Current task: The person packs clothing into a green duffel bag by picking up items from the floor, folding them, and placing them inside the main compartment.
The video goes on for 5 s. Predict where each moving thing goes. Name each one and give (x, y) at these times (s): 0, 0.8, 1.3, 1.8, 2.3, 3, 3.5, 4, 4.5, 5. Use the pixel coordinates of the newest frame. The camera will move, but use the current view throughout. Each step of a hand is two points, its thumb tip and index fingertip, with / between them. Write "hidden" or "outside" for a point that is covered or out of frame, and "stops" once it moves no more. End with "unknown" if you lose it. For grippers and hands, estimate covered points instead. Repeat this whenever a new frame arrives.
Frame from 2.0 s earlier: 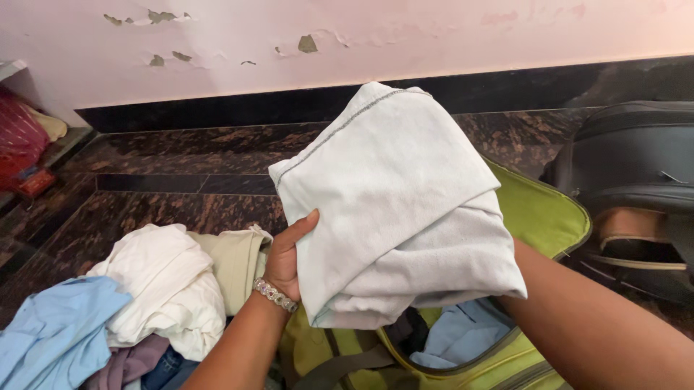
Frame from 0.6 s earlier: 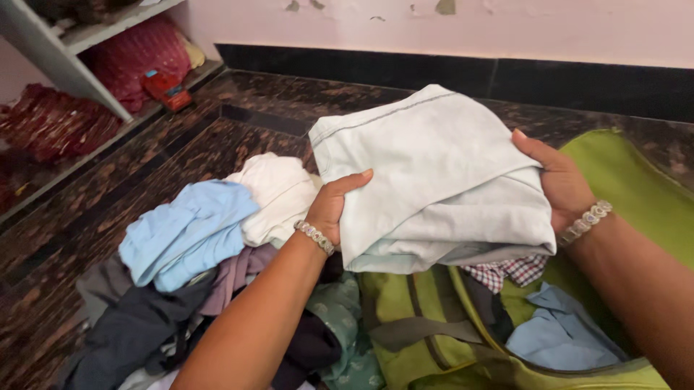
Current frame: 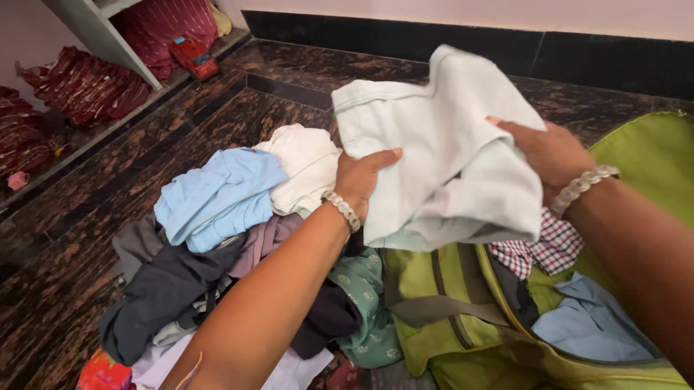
pale folded jeans: (442, 154) (453, 146) (408, 162) (371, 154) (330, 154) (266, 149) (230, 130) (233, 160) (230, 172) (237, 169)
left hand: (398, 154)/(392, 138) (425, 149)/(402, 120) (386, 158)/(359, 132) (349, 155)/(323, 123) (305, 151)/(282, 122) (236, 140)/(213, 109) (188, 126)/(165, 92) (200, 157)/(171, 139) (209, 173)/(183, 147) (267, 145)/(241, 100)
right hand: (496, 121)/(484, 128) (470, 136)/(481, 121) (419, 143)/(424, 136) (395, 140)/(401, 124) (361, 134)/(366, 120) (299, 151)/(364, 86) (300, 134)/(300, 99) (270, 177)/(272, 144) (223, 173)/(224, 128) (252, 195)/(257, 162)

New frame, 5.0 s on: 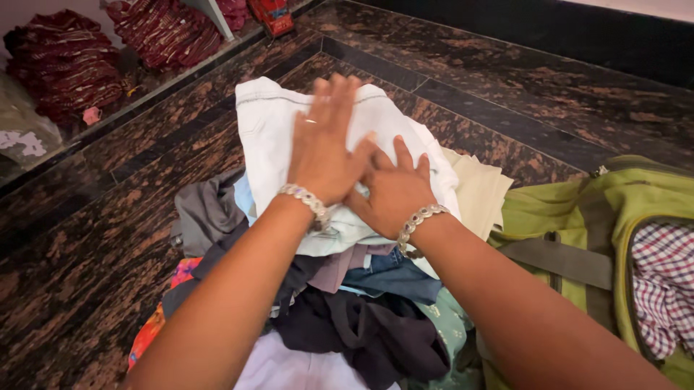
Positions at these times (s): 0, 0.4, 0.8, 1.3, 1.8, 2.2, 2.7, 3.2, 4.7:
pale folded jeans: (331, 163) (329, 162) (322, 173) (322, 172) (326, 182) (322, 176) (324, 180) (329, 191) (319, 193)
left hand: (371, 139)/(352, 79) (368, 158)/(352, 134) (332, 180)/(329, 142) (332, 183)/(327, 148) (335, 195)/(332, 160) (334, 197)/(332, 160) (327, 186)/(323, 157) (314, 170)/(298, 152) (359, 179)/(338, 158)
right hand: (344, 197)/(351, 156) (342, 204)/(347, 160) (303, 181)/(314, 134) (295, 202)/(331, 140) (302, 208)/(341, 155) (304, 213)/(342, 155) (306, 172)/(335, 136) (324, 177)/(334, 151) (372, 209)/(367, 169)

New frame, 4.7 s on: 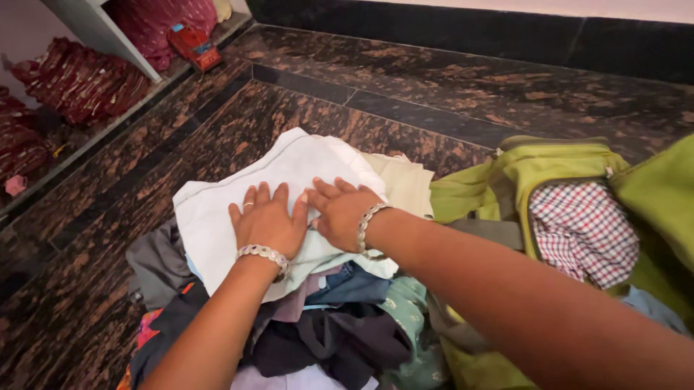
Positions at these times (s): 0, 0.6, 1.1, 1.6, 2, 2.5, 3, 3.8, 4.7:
left hand: (303, 201)/(281, 185) (358, 192)/(347, 179) (378, 188)/(367, 167) (416, 184)/(405, 164) (460, 192)/(453, 173) (506, 193)/(497, 173) (543, 203)/(532, 174) (572, 202)/(558, 179) (576, 206)/(561, 190)
right hand: (320, 226)/(309, 190) (375, 218)/(358, 178) (396, 208)/(383, 165) (435, 211)/(421, 164) (480, 212)/(463, 168) (524, 212)/(511, 167) (545, 208)/(539, 166) (563, 210)/(559, 165) (568, 216)/(564, 175)

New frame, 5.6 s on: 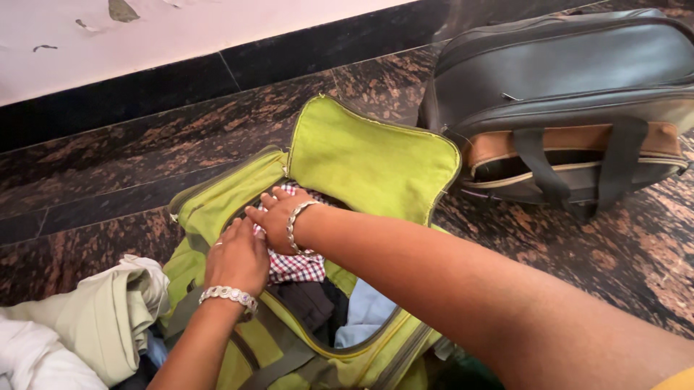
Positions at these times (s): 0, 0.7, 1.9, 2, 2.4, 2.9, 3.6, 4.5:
red, white and navy checked shirt: (295, 236) (295, 236) (295, 236) (295, 236) (295, 236) (279, 226) (280, 231) (275, 233)
left hand: (259, 234)/(250, 221) (285, 258)/(277, 247) (287, 267)/(258, 219) (290, 274)/(258, 223) (298, 272)/(258, 224) (291, 260)/(263, 227) (270, 268)/(276, 244) (305, 272)/(270, 225)
right hand: (264, 239)/(247, 207) (297, 262)/(280, 232) (294, 272)/(265, 216) (297, 277)/(267, 221) (294, 271)/(263, 222) (290, 244)/(271, 232) (301, 280)/(279, 238) (314, 243)/(290, 225)

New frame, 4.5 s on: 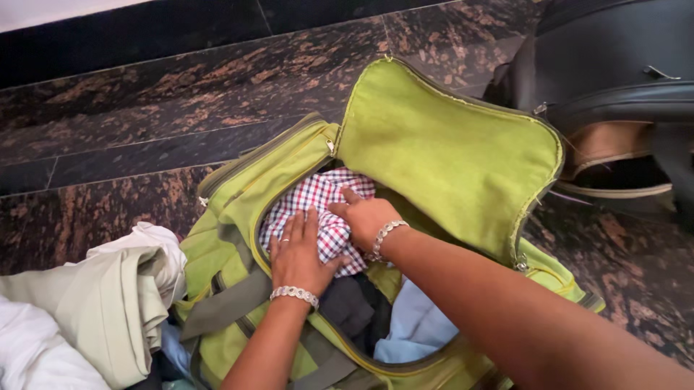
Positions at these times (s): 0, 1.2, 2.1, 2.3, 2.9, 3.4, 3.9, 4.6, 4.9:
red, white and navy checked shirt: (318, 217) (321, 218) (330, 210) (328, 200) (271, 158) (261, 130) (253, 132) (274, 174) (268, 188)
left hand: (346, 261)/(310, 205) (310, 245)/(296, 206) (344, 236)/(269, 168) (315, 212)/(267, 153) (233, 178)/(193, 148) (204, 173)/(145, 128) (189, 166)/(128, 134) (221, 206)/(180, 149) (276, 244)/(193, 156)
right hand: (356, 227)/(330, 205) (326, 199)/(323, 211) (319, 160)/(310, 168) (310, 143)/(304, 151) (312, 51)/(312, 100) (349, 139)/(373, 119) (310, 143)/(334, 148) (264, 112)/(251, 130) (246, 109)/(225, 125)

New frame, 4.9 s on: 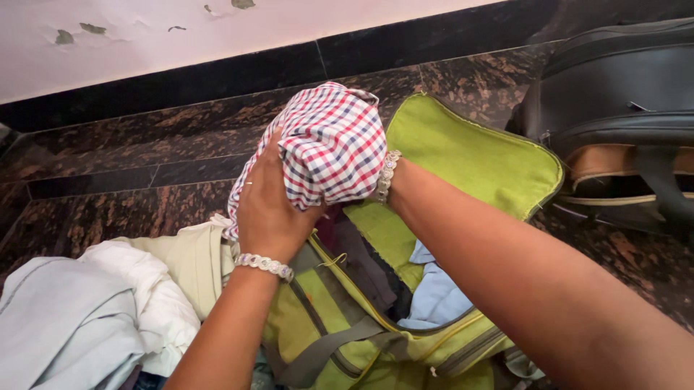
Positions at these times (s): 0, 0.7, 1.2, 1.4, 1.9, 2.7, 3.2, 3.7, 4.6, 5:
red, white and navy checked shirt: (323, 149) (230, 180) (137, 231) (116, 243) (20, 293) outside outside outside outside outside
left hand: (320, 206)/(276, 132) (207, 219)/(193, 163) (154, 247)/(146, 198) (145, 260)/(135, 208) (57, 295)/(63, 250) outside outside (18, 333)/(5, 307) (27, 350)/outside (21, 343)/outside
right hand: (307, 111)/(289, 124) (297, 102)/(303, 110) (178, 275)/(133, 177) (190, 252)/(124, 192) (134, 270)/(60, 231) (46, 327)/outside (86, 346)/(2, 338) (27, 360)/(14, 321) (47, 369)/(20, 333) (51, 364)/(28, 327)

